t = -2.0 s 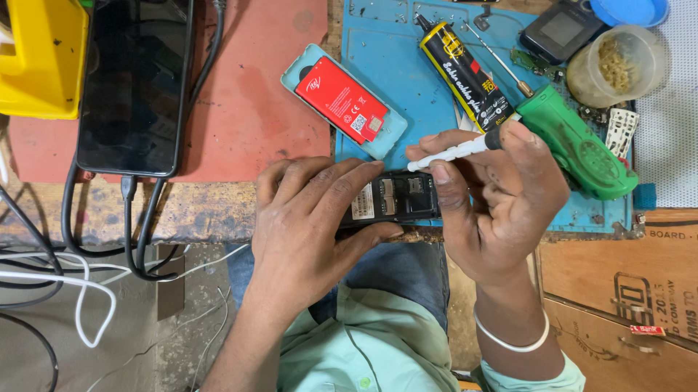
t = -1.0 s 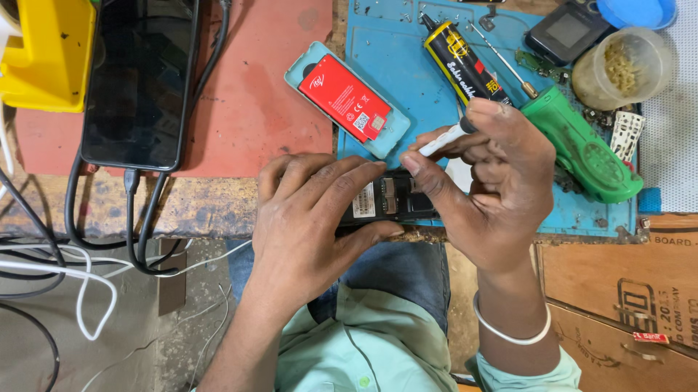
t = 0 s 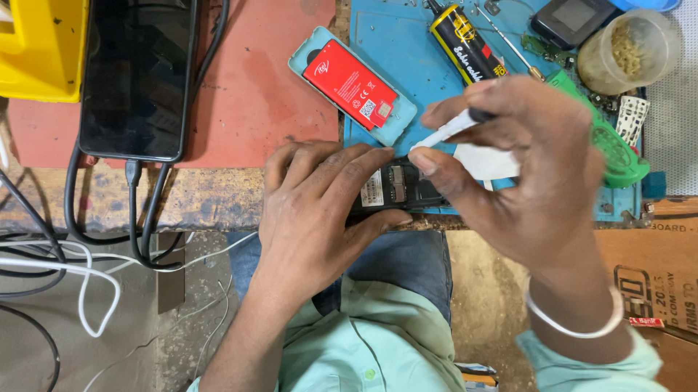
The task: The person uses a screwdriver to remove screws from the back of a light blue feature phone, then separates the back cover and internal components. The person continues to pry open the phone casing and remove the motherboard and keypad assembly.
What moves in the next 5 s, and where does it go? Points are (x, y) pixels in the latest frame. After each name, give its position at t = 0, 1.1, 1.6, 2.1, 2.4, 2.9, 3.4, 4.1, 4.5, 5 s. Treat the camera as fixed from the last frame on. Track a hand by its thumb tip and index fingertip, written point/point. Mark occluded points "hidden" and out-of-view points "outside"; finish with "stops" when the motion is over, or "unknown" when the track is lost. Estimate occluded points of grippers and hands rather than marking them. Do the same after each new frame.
small white screwdriver with black cap: (444, 131) (422, 149) (422, 149) (422, 146) (422, 148) (420, 147) (422, 148) (432, 144) (438, 141) (458, 129)
right hand: (414, 139)/(462, 81) (446, 154)/(516, 143) (453, 152)/(521, 138) (460, 145)/(526, 134) (430, 162)/(437, 135) (429, 159)/(464, 132) (447, 160)/(467, 134) (427, 165)/(470, 126) (451, 173)/(457, 116) (435, 141)/(477, 74)

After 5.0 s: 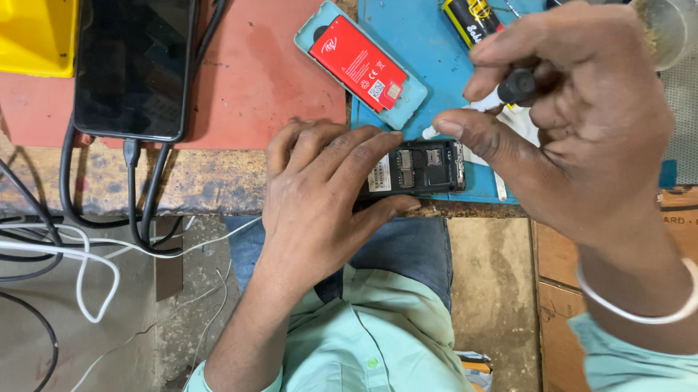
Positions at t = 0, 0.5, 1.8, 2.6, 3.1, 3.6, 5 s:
light blue feature phone with exposed black back: (396, 171) (394, 170) (388, 169) (393, 168) (392, 165) (394, 160) (401, 154)
small white screwdriver with black cap: (476, 108) (478, 94) (499, 20) (481, 172) (472, 176) (469, 177) hidden
left hand: (411, 208)/(392, 134) (410, 205)/(389, 133) (404, 206)/(385, 130) (394, 205)/(384, 124) (396, 202)/(384, 125) (395, 200)/(385, 123) (403, 189)/(393, 124)
right hand: (450, 121)/(498, 49) (459, 117)/(575, 51) (465, 51)/(484, 24) (447, 187)/(571, 141) (448, 196)/(539, 158) (434, 187)/(533, 143) (570, 172)/(680, 144)

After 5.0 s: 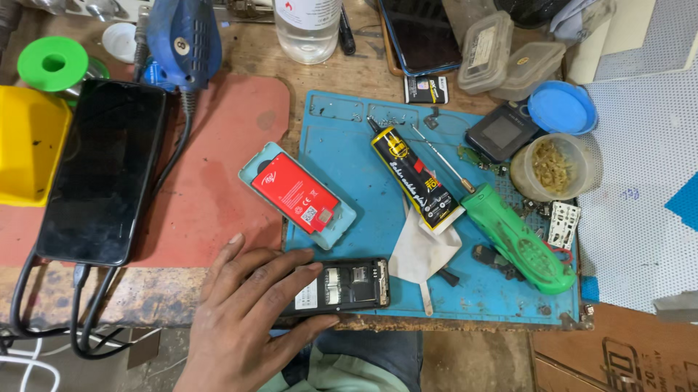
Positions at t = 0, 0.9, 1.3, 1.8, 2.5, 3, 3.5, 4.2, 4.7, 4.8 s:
light blue feature phone with exposed black back: (323, 289) (332, 289) (330, 298) (328, 302) (325, 298) (327, 298) (325, 296) (321, 302) stops
small white screwdriver with black cap: hidden hidden (408, 318) (386, 345) (384, 321) (374, 332) (378, 317) (361, 316) hidden hidden
left hand: (329, 319)/(311, 265) (342, 322)/(321, 264) (338, 332)/(320, 269) stops
right hand: (498, 285)/(578, 267) (489, 315)/(585, 314) (396, 322)/(466, 312) (379, 341)/(414, 358) (385, 331)/(422, 316) (368, 342)/(396, 341) (372, 330)/(412, 315) (391, 334)/(402, 319) (406, 337)/(420, 328) (396, 336)/(400, 322)

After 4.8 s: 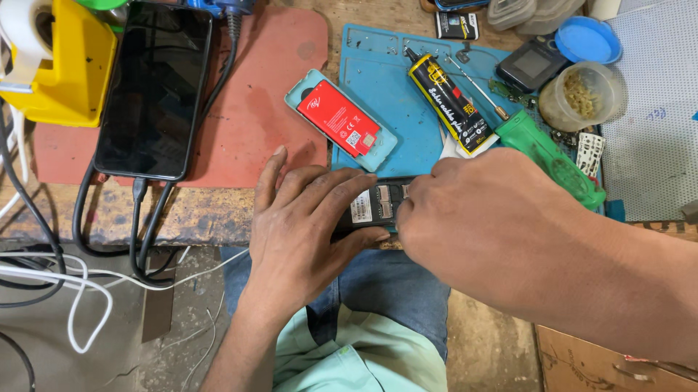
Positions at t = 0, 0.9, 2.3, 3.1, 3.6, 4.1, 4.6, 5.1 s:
light blue feature phone with exposed black back: (375, 205) (373, 204) (374, 204) (374, 204) (375, 203) (379, 205) (383, 203) (366, 224)
small white screwdriver with black cap: hidden hidden hidden hidden (441, 187) (475, 168) (505, 195) (495, 223)
left hand: (385, 238)/(371, 175) (385, 238)/(367, 174) (383, 238)/(368, 175) (383, 238)/(369, 175) (387, 234)/(366, 177) (391, 166)/(392, 153) (373, 248)/(342, 166) (314, 197)/(393, 149)
right hand: (446, 239)/(449, 227) (436, 234)/(423, 212) (451, 220)/(441, 201) (447, 219)/(453, 217) (435, 208)/(442, 183) (458, 184)/(462, 159) (493, 207)/(495, 176) (496, 230)/(503, 209)

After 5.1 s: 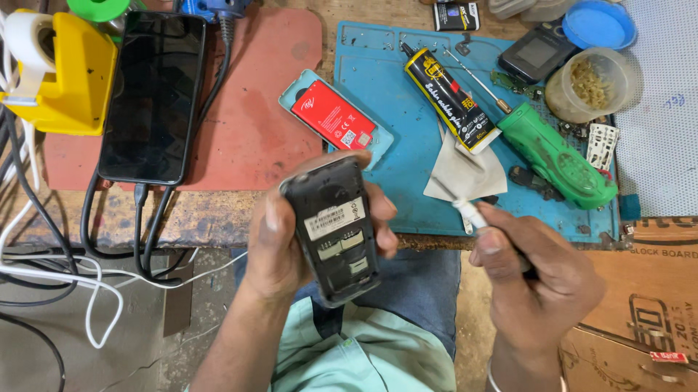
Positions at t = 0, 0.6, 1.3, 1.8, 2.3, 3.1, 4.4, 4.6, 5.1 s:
light blue feature phone with exposed black back: (335, 231) (346, 225) (340, 260) (336, 259) (337, 260) (331, 267) (339, 266) (339, 262) (334, 259)
small white screwdriver with black cap: (480, 222) (448, 224) (428, 228) (437, 227) (427, 225) (428, 228) (415, 215) (410, 210) (396, 201)
left hand: (268, 209)/(366, 150) (322, 212)/(377, 162) (370, 240)/(377, 198) (368, 235)/(374, 196) (362, 227)/(374, 194) (364, 243)/(368, 198) (369, 243)/(367, 192) (369, 230)/(366, 185) (356, 217)/(365, 180)
right hand: (480, 230)/(488, 208) (453, 236)/(468, 206) (426, 235)/(433, 217) (423, 237)/(438, 212) (426, 230)/(434, 212) (419, 238)/(437, 222) (436, 232)/(422, 208) (410, 211)/(426, 203) (391, 208)/(405, 196)

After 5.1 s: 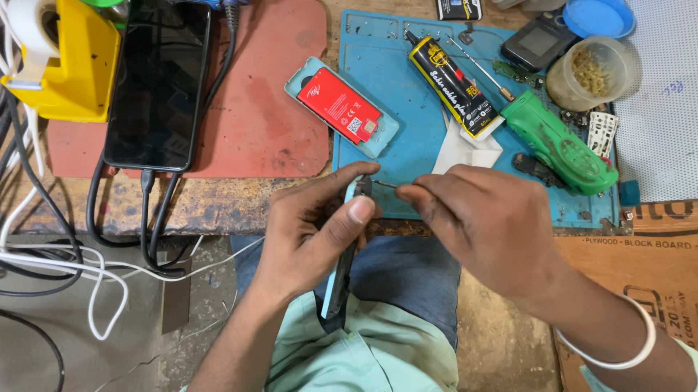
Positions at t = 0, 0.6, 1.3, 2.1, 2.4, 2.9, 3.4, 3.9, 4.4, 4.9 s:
light blue feature phone with exposed black back: (345, 247) (341, 246) (342, 240) (342, 233) (341, 230) (340, 222) (342, 219) (341, 216) (335, 214) (335, 207)
small white screwdriver with black cap: (406, 189) (405, 186) (427, 185) (427, 176) (430, 175) (430, 172) (429, 168) (427, 159) (440, 150) (442, 154)
left hand: (367, 204)/(374, 170) (360, 195)/(373, 166) (355, 188)/(370, 160) (349, 178)/(365, 153) (348, 180)/(362, 147) (339, 193)/(371, 160) (335, 186)/(364, 138) (332, 184)/(360, 135) (334, 168)/(377, 130) (338, 159)/(381, 129)
right hand: (401, 197)/(415, 185) (406, 193)/(429, 190) (409, 199)/(436, 172) (407, 190)/(435, 167) (406, 183)/(433, 163) (403, 176)/(434, 153) (399, 172)/(424, 148) (421, 168)/(428, 154) (422, 159)/(420, 146) (436, 161)/(437, 145)

